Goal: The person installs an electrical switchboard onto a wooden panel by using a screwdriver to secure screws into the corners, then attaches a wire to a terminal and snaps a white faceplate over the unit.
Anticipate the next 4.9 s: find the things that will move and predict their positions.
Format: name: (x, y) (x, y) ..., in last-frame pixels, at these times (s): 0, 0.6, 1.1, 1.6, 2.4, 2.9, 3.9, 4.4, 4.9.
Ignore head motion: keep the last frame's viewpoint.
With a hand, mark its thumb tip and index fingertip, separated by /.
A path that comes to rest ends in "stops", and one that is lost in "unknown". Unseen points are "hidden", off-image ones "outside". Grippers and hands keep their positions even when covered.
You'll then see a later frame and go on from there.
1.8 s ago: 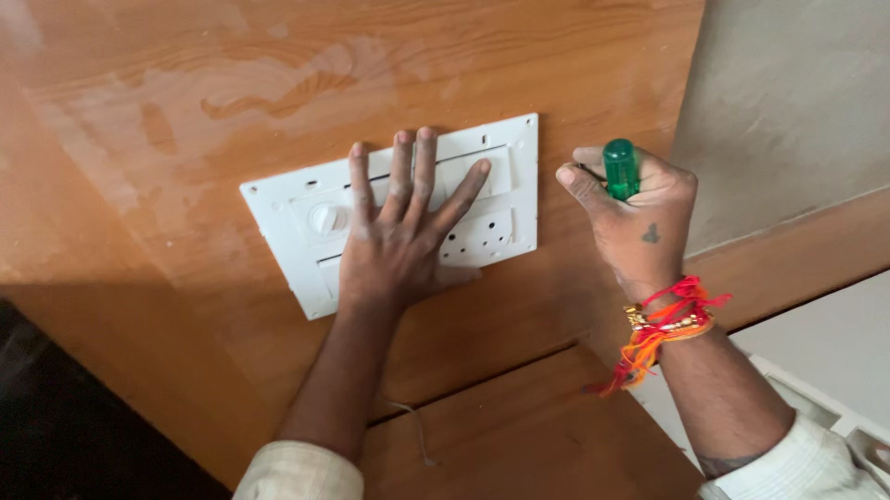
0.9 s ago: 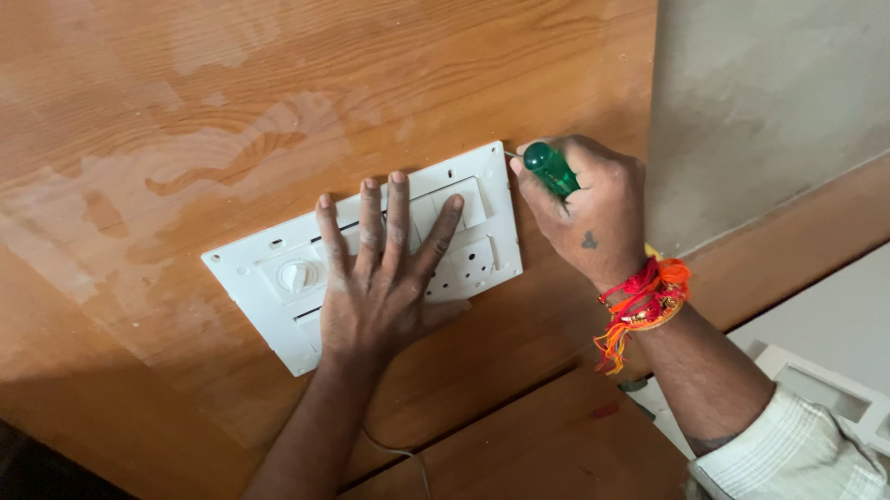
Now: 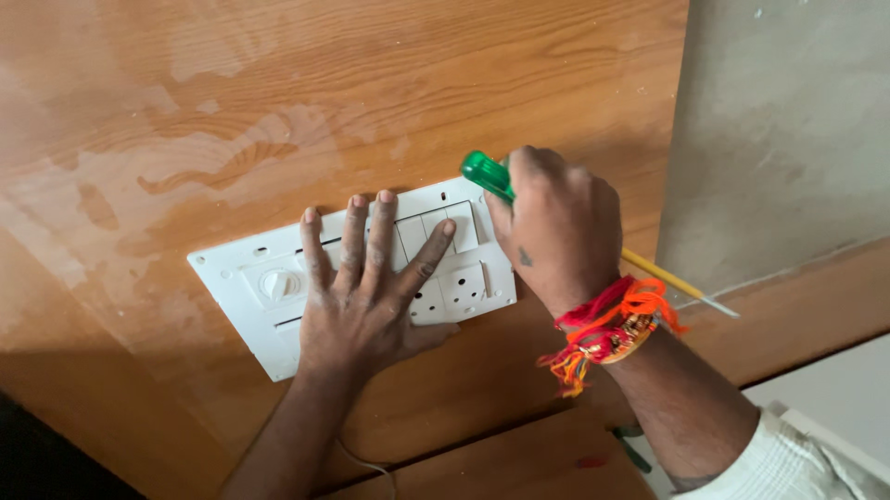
green-handled screwdriver with yellow shaft: (573, 228) (583, 229) (521, 209) (501, 188) (547, 243) (505, 186) (651, 322) (668, 303) (679, 292)
left hand: (463, 328)/(453, 224) (456, 341)/(451, 231) (452, 338)/(449, 230) (442, 334)/(437, 226) (433, 329)/(436, 227) (435, 339)/(441, 228) (440, 337)/(442, 229) stops
right hand: (486, 181)/(521, 188) (528, 215)/(547, 216) (494, 193)/(505, 194) (469, 173)/(515, 207) (472, 206)/(493, 188) (488, 188)/(518, 194) (663, 329)/(685, 313) (719, 346)/(751, 335) (724, 345)/(775, 335)

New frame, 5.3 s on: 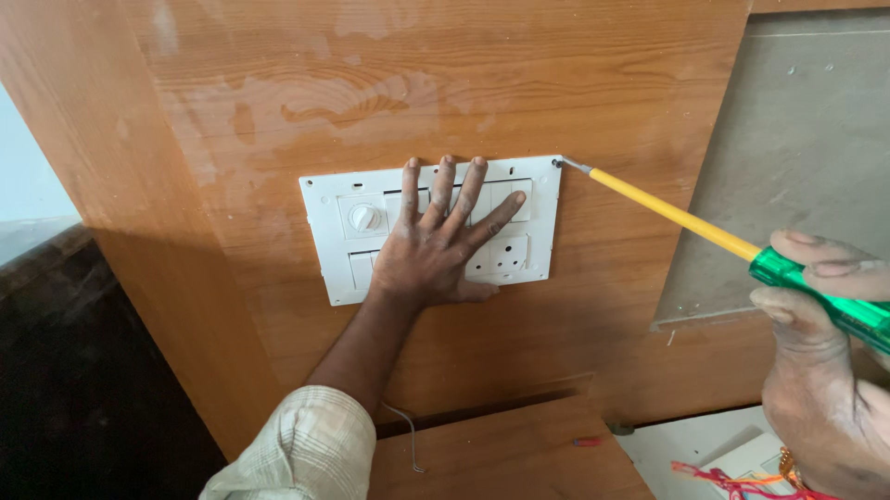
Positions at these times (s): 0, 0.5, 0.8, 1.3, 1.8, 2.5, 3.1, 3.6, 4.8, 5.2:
green-handled screwdriver with yellow shaft: (737, 247) (740, 257) (778, 254) (799, 222) (785, 241) (724, 266) (709, 242) (701, 218) (710, 247) (704, 246)
right hand: (786, 295)/(822, 281) (781, 308)/(811, 302) (854, 270)/(848, 268) outside (865, 262)/outside (713, 302)/(790, 272) (720, 293)/(800, 277) (721, 257)/(801, 260) (719, 268)/(807, 311) (717, 299)/(811, 283)

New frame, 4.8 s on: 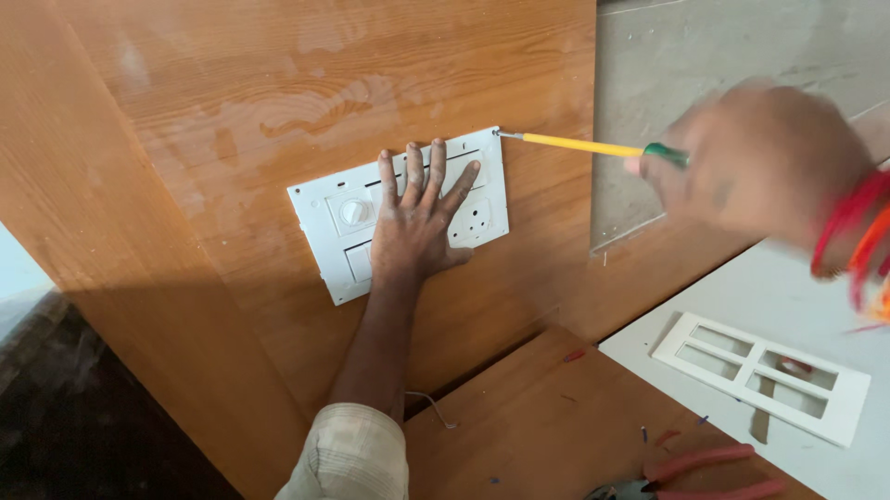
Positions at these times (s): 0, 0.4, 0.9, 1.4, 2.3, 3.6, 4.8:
green-handled screwdriver with yellow shaft: (633, 153) (627, 155) (614, 145) (630, 149) (641, 123) (604, 140) (599, 125)
small black screw: (496, 133) (496, 133) (495, 132) (498, 124) (496, 107) (496, 126) (481, 119)
right hand: (643, 164)/(702, 176) (646, 188)/(698, 159) (644, 148)/(689, 162) (646, 140)/(659, 168) (657, 136)/(708, 157) (638, 168)/(641, 137) (670, 142)/(629, 100)

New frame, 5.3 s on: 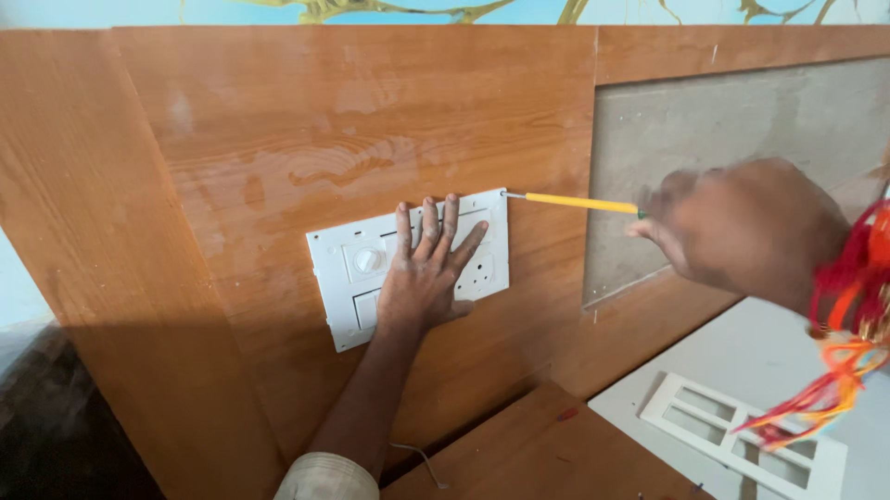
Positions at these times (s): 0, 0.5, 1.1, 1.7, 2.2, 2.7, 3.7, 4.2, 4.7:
green-handled screwdriver with yellow shaft: (626, 208) (638, 231) (620, 201) (611, 248) (560, 226) outside (406, 279) (538, 320) (407, 342)
small black screw: (503, 193) (503, 200) (493, 198) (485, 203) stops
small black screw: hidden hidden hidden outside outside outside hidden hidden (363, 377)
left hand: (470, 308)/(484, 219) (470, 314)/(481, 225) (461, 312)/(471, 223) (433, 263)/(388, 212) (417, 269)/(371, 214) (417, 273)/(378, 221) (414, 272)/(381, 226) (411, 279)/(382, 223) (367, 341)/(387, 244)
right hand: (656, 230)/(650, 208) (649, 219)/(697, 244) (630, 198)/(643, 209) (622, 267)/(634, 275) (531, 292)/(534, 277) outside (370, 343)/(359, 339) (504, 353)/(497, 345) (372, 386)/(364, 380)

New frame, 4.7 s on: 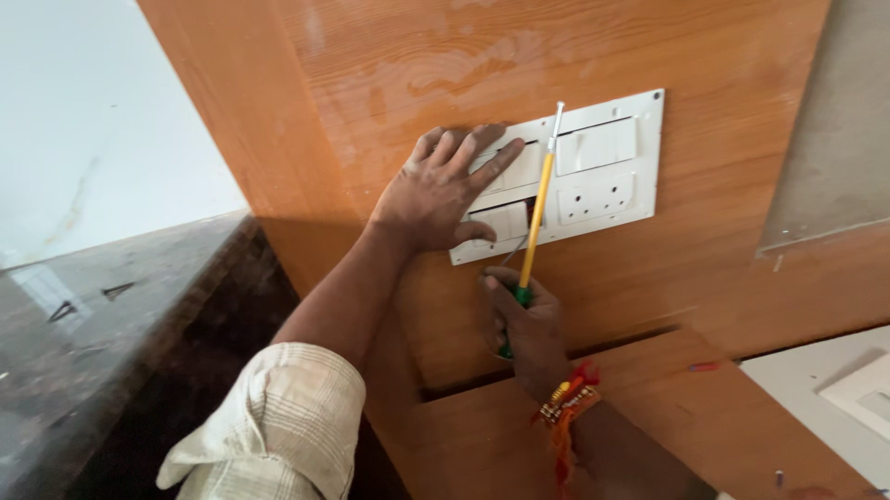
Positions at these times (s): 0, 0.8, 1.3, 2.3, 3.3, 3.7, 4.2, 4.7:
green-handled screwdriver with yellow shaft: (531, 247) (499, 233) (494, 231) (509, 263) (528, 380) (534, 380) (545, 364) (530, 340)
small black screw: (484, 272) (455, 261) (457, 261) hidden (439, 272) (443, 266) (440, 274) (429, 278)
left hand: (490, 240)/(517, 141) (465, 250)/(510, 156) (463, 251)/(509, 165) (448, 265)/(459, 210) (447, 223)/(460, 212) (440, 225)/(456, 211) (444, 223)/(459, 214) (451, 235)/(460, 214)
right hand: (490, 282)/(486, 275) (461, 268)/(458, 264) (459, 265)/(461, 263) (484, 294)/(502, 321) (541, 423)/(567, 401) (544, 419)/(570, 402) (556, 395)/(579, 378) (552, 354)/(597, 380)

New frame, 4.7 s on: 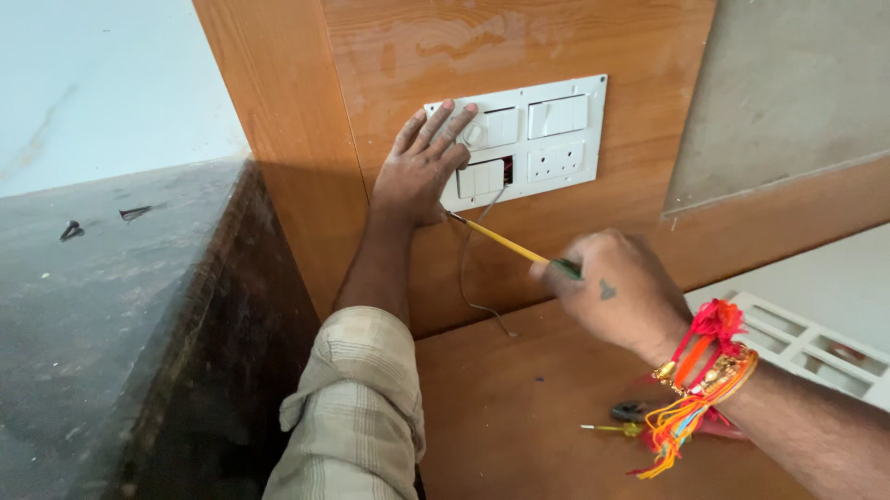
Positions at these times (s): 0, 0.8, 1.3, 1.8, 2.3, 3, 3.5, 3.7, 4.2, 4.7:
green-handled screwdriver with yellow shaft: (533, 257) (512, 265) (501, 256) (515, 258) (529, 261) (510, 261) (491, 258) (497, 260) stops
left hand: (446, 188)/(458, 167) (446, 191)/(455, 170) (452, 202)/(457, 168) (447, 204)/(455, 168) (455, 211)/(462, 166) (437, 156)/(420, 129) (354, 150)/(346, 158) (352, 155)/(360, 172) (340, 172)/(357, 168) (335, 172)/(352, 162)
right hand: (551, 265)/(584, 281) (531, 277)/(556, 314) (515, 268)/(541, 299) (531, 265)/(556, 293) (538, 275)/(567, 289) (544, 290)/(552, 287) (522, 293)/(524, 271) (507, 267)/(536, 301) (504, 277)/(529, 301) (515, 292)/(532, 299)

